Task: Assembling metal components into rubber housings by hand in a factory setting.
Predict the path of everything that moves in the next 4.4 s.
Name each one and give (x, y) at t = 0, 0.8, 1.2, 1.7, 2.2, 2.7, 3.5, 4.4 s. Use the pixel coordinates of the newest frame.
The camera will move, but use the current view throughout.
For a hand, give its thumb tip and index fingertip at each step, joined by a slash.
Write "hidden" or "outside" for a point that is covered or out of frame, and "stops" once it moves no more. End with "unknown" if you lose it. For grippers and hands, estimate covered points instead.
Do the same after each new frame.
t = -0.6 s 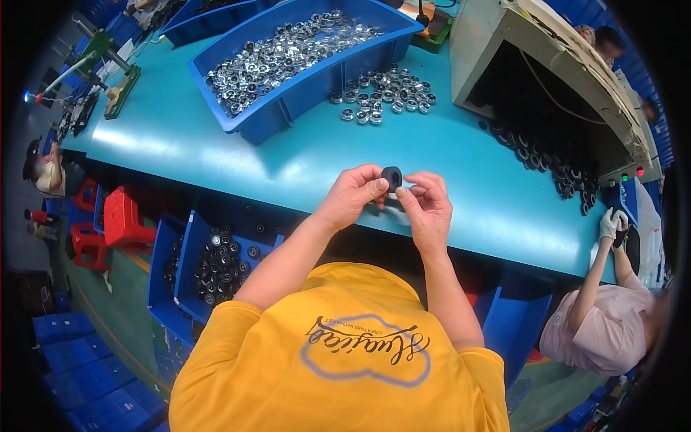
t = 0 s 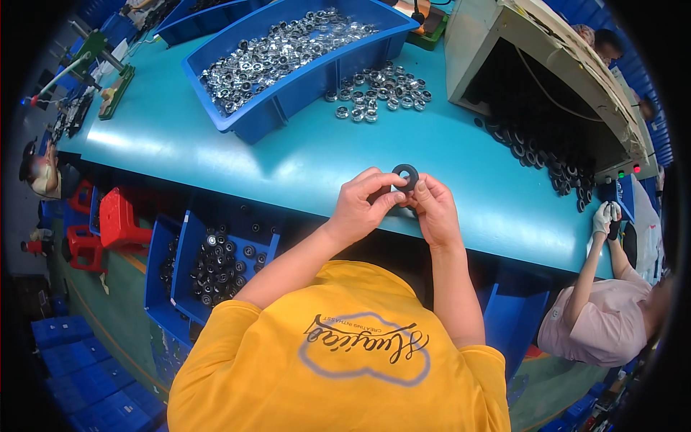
black rubber ring: (405, 177) (403, 179) (392, 170) (387, 171) (385, 171) (376, 164) (383, 172) (395, 192)
shiny metal hub: (420, 105) (420, 105) (420, 105) (420, 105) (420, 105) (424, 104) hidden (395, 193)
left hand: (399, 198)/(402, 183) (401, 197)/(397, 187) (384, 175)/(391, 180) (369, 165)/(387, 178) (365, 162)/(382, 177) (356, 156)/(375, 169) (372, 168)/(378, 178) (403, 213)/(399, 182)
right hand: (417, 181)/(402, 183) (419, 177)/(403, 186) (415, 179)/(405, 185) (401, 178)/(393, 175) (399, 173)/(392, 178) (418, 111)/(426, 100) (401, 177)/(392, 176) (414, 186)/(392, 192)

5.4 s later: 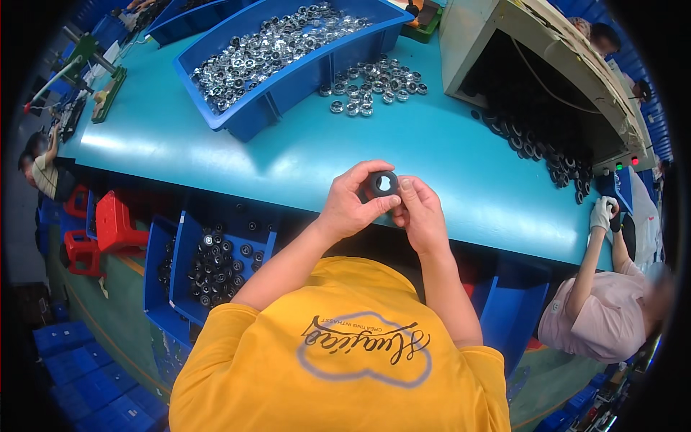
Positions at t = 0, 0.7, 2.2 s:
black rubber ring: (383, 185) (397, 191) (406, 172)
shiny metal hub: (384, 184) hidden (433, 180)
left hand: (395, 200)/(390, 170) (398, 211)/(406, 180) (397, 170)/(413, 156)
right hand: (405, 182)/(391, 188) (402, 195)/(394, 194) (416, 188)/(425, 170)

